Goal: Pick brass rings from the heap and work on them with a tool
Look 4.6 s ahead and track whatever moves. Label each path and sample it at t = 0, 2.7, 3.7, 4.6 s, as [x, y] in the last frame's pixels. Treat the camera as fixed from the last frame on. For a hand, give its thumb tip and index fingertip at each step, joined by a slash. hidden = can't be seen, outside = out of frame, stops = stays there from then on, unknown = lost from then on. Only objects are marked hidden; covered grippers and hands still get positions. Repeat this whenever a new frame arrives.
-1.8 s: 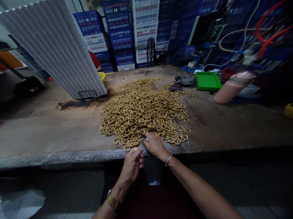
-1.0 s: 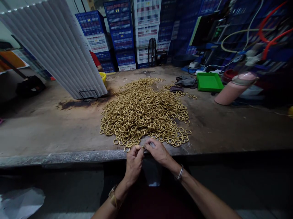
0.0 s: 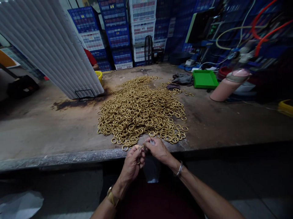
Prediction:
small black hand tool: [152, 142] hidden [153, 136] [147, 147]
handful of brass rings: [141, 150] hidden [143, 144] [142, 147]
left hand: [142, 147]/[142, 151] [150, 142]/[146, 139] [143, 142]/[144, 145] [144, 143]/[145, 148]
right hand: [146, 143]/[145, 146] [148, 140]/[146, 139] [145, 138]/[147, 142] [148, 148]/[146, 150]

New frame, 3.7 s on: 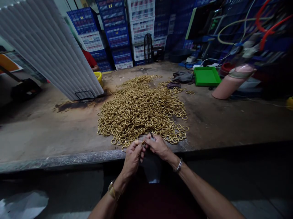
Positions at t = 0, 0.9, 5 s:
small black hand tool: [152, 137] [146, 147] [152, 136]
right hand: [144, 139]/[146, 143] [148, 149]/[146, 151] [146, 139]/[148, 144]

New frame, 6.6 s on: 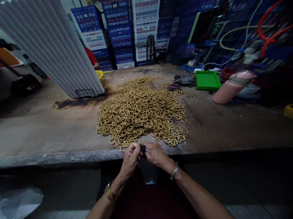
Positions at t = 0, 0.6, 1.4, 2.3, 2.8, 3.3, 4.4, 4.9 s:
small black hand tool: [144, 148] [144, 149] [136, 133] [150, 141] [149, 138] [150, 141] [143, 143] [143, 131]
handful of brass rings: [139, 148] [139, 149] [129, 160] [139, 145] [141, 145] [140, 146] [139, 149] [130, 155]
left hand: [140, 145]/[140, 152] [140, 146]/[139, 153] [132, 149]/[133, 147] [139, 141]/[140, 147] [141, 143]/[142, 148] [139, 143]/[140, 147] [138, 147]/[138, 151] [132, 144]/[134, 144]
right hand: [146, 151]/[143, 151] [146, 152]/[143, 152] [138, 136]/[138, 133] [143, 140]/[143, 143] [142, 139]/[144, 143] [144, 141]/[144, 145] [145, 144]/[143, 144] [142, 132]/[141, 133]

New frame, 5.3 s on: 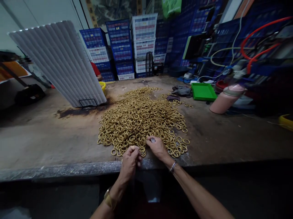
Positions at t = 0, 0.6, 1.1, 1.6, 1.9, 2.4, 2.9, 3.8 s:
small black hand tool: [152, 141] [156, 138] [156, 138] [155, 141] [154, 140] [156, 141] [153, 147] [154, 146]
handful of brass rings: [137, 158] [145, 143] [146, 142] [144, 140] [145, 141] [147, 146] [147, 149] [140, 164]
left hand: [139, 148]/[139, 150] [145, 144]/[149, 142] [146, 142]/[148, 141] [144, 137]/[144, 141] [146, 138]/[145, 143] [148, 142]/[147, 147] [147, 145]/[147, 149] [143, 152]/[145, 156]
right hand: [147, 140]/[146, 142] [149, 141]/[151, 142] [149, 139]/[148, 137] [150, 139]/[148, 135] [147, 138]/[147, 140] [147, 140]/[148, 144] [150, 147]/[150, 151] [153, 148]/[154, 145]

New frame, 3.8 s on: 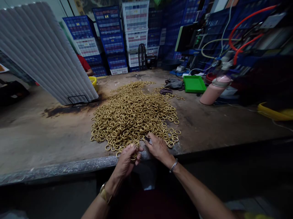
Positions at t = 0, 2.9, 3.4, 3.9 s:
left hand: [136, 145]/[138, 149] [146, 141]/[147, 147] [146, 138]/[151, 145] [144, 141]/[145, 147]

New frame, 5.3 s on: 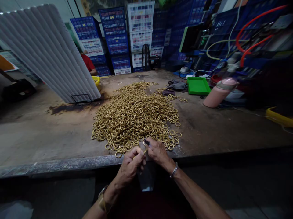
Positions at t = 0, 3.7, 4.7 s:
small black hand tool: [147, 142] hidden [143, 150]
handful of brass rings: [144, 151] hidden [138, 151]
left hand: [143, 151]/[143, 157] [138, 145]/[139, 151] [138, 147]/[139, 152]

